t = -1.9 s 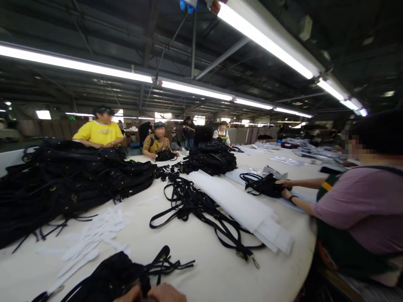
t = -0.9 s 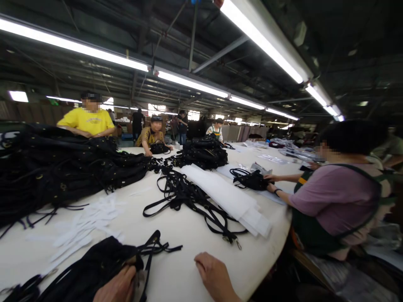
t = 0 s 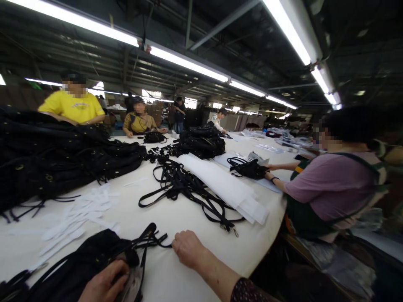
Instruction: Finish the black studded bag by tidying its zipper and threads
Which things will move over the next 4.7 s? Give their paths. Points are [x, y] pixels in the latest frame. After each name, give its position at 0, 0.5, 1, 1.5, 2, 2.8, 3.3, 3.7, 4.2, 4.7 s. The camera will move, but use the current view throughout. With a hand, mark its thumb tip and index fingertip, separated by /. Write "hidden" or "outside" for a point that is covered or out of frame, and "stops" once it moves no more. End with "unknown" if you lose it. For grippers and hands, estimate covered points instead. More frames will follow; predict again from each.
black studded bag: [82, 267] [70, 277] [53, 297] [74, 274] outside outside outside outside outside outside
left hand: [125, 272]/[126, 276] [125, 271]/[127, 275] [124, 275]/[126, 273] [125, 271]/[127, 275] [124, 272]/[126, 274] [113, 280]/[114, 282] [115, 278]/[109, 283] [113, 280]/[108, 279] [112, 279]/[116, 273] [116, 291]/[116, 294]
right hand: [178, 246]/[176, 248] [168, 244]/[167, 249] [178, 245]/[178, 246] [176, 240]/[174, 245] [183, 238]/[178, 239] [130, 261]/[126, 263] [131, 264]/[129, 265] [132, 263]/[131, 262] [129, 274]/[126, 271] [137, 275]/[131, 276]

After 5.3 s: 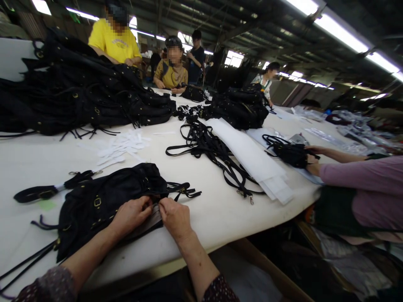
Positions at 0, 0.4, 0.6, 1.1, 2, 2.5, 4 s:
left hand: [150, 205]/[150, 208] [150, 205]/[150, 209] [150, 205]/[149, 210] [148, 206]/[150, 210] [152, 204]/[154, 208] [148, 205]/[153, 200] [146, 208]/[149, 211]
right hand: [161, 205]/[162, 206] [161, 204]/[161, 206] [162, 204]/[160, 205] [160, 205]/[160, 207] [164, 207]/[158, 205] [161, 203]/[157, 201] [177, 203]/[173, 200]

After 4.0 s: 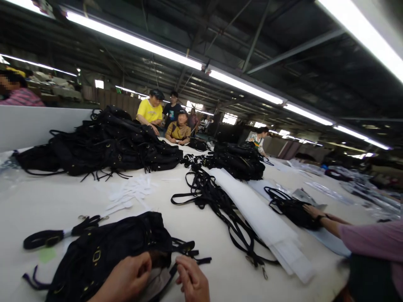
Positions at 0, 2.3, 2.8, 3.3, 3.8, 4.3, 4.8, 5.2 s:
black studded bag: [110, 254] hidden [108, 254] [109, 259] [110, 257] [107, 263] [105, 260] [106, 259]
bundled black strap with clasps: [64, 234] [61, 205] [120, 274] [124, 287] [127, 300] outside outside outside
left hand: [145, 270]/[148, 275] [56, 213]/[55, 211] [90, 283]/[110, 266] [95, 274]/[122, 261] unknown

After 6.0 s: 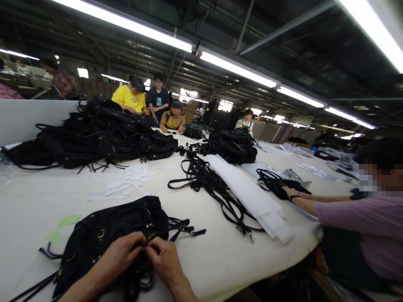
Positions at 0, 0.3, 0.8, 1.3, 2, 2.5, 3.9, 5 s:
bundled black strap with clasps: [139, 273] [136, 276] [142, 273] [157, 261] [156, 267] [144, 269] [140, 266] [140, 265]
left hand: [142, 245]/[145, 248] [142, 244]/[145, 247] [147, 243]/[146, 250] [157, 241]/[161, 238] [158, 246]/[161, 247] [153, 243]/[152, 247] [149, 241]/[148, 246] [150, 240]/[150, 245]
right hand: [150, 248]/[144, 251] [153, 249]/[149, 244] [162, 242]/[156, 237] [160, 242]/[155, 243] [164, 245]/[160, 245] [167, 243]/[161, 239] [160, 235]/[160, 231] [160, 234]/[160, 234]

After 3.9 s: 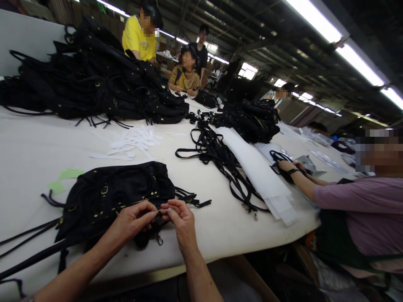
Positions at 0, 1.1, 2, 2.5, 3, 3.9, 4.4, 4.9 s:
right hand: [170, 208]/[169, 202] [169, 206]/[169, 205] [166, 211]/[166, 210] [165, 212]/[164, 211] [165, 212]/[164, 211] [162, 214]/[159, 214] [162, 214]/[157, 212] [161, 210]/[158, 212]

